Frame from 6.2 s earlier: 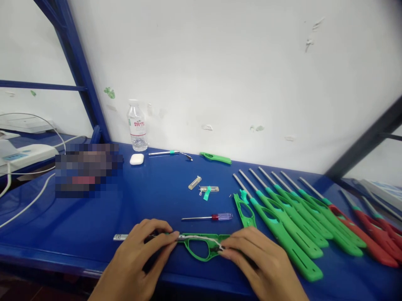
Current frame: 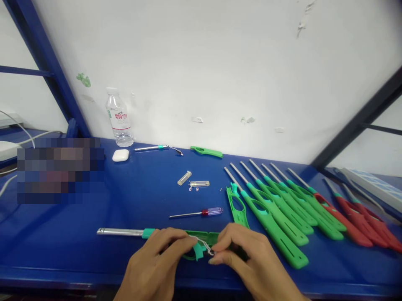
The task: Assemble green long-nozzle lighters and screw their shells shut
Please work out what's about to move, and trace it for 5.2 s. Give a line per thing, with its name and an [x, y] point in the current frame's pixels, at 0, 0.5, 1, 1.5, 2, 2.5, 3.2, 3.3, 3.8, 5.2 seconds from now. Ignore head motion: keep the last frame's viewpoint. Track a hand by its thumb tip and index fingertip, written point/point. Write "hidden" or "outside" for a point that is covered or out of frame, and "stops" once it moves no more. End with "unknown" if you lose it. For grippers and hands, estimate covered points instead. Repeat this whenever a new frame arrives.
teal plastic trigger: [199, 250] [200, 247] [201, 238] [200, 237] [200, 237] [200, 237] [200, 237] [200, 237] [196, 240] [196, 240]
left hand: [174, 245]/[195, 242] [175, 240]/[198, 237] [173, 233]/[199, 227] [173, 228]/[195, 230] [175, 228]/[197, 228] [171, 228]/[197, 232] [170, 226]/[194, 232] [171, 226]/[195, 230] [189, 241]/[199, 234] [188, 237]/[197, 237]
right hand: [209, 254]/[215, 260] [208, 247]/[215, 255] [212, 242]/[212, 246] [214, 240]/[213, 245] [215, 240]/[212, 245] [215, 240]/[212, 245] [211, 241]/[209, 247] [210, 241]/[208, 249] [214, 246]/[209, 258] [208, 239]/[209, 250]

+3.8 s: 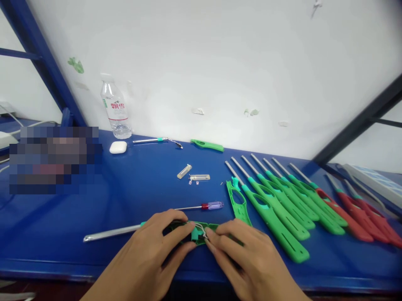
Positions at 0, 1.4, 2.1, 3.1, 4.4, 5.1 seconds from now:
left hand: [188, 235]/[199, 229] [188, 231]/[197, 231] [190, 228]/[198, 232] [158, 234]/[171, 225] [154, 233]/[172, 229] [147, 235]/[173, 224]
right hand: [214, 240]/[209, 251] [208, 233]/[208, 243] [210, 234]/[208, 248] [215, 237]/[212, 250] stops

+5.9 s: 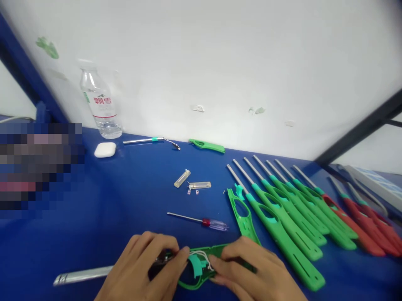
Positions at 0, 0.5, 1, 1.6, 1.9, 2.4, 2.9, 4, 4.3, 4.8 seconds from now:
clear fuel tank: [182, 178] [182, 178] [182, 178] [185, 174] [184, 176] [182, 180] hidden hidden hidden [189, 171]
clear fuel tank: [200, 185] [200, 185] [200, 185] [202, 181] [219, 174] [216, 174] [212, 181] [209, 188] [206, 191] [207, 196]

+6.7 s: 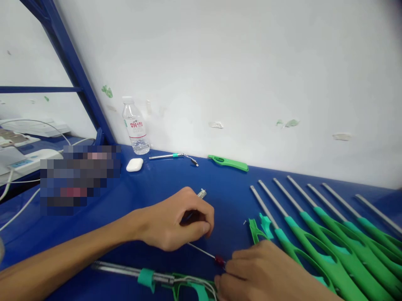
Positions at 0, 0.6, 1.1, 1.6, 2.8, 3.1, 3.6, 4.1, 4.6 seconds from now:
clear fuel tank: hidden [235, 277] [234, 273] [234, 272] [231, 262] [230, 260] [229, 260] [231, 270] [235, 259]
left hand: [207, 231]/[203, 243] [201, 241]/[205, 243] [202, 243]/[202, 243] [204, 245]/[202, 246] [205, 247]/[203, 248] [205, 247]/[200, 248] [204, 247]/[201, 250] [205, 255]/[204, 247] [211, 247]/[207, 239]

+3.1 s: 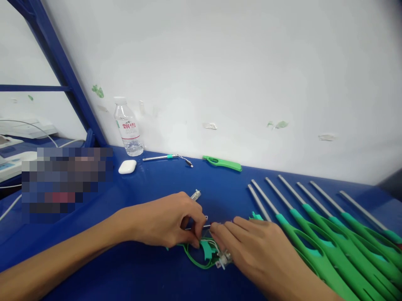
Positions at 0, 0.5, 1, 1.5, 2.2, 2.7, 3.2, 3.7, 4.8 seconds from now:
clear fuel tank: [224, 260] [223, 260] [224, 270] [228, 258] [226, 220] [221, 225] [220, 229] [221, 230] [219, 233]
small metal valve lever: [207, 217] [207, 217] [207, 217] [209, 220] [213, 224] [214, 228] [215, 231] stops
left hand: [199, 248]/[195, 249] [199, 249]/[195, 251] [199, 256]/[198, 248] [205, 248]/[202, 240] [211, 228]/[210, 236] [213, 230]/[210, 238] [213, 236]/[210, 244] [215, 236]/[211, 244] [211, 234]/[201, 247]
right hand: [231, 227]/[223, 248] [228, 226]/[222, 247] [222, 234]/[213, 237] [227, 228]/[220, 243] [225, 222]/[226, 232] [227, 225]/[230, 244] [228, 227]/[233, 250] [227, 229]/[233, 252] [226, 235]/[231, 255]

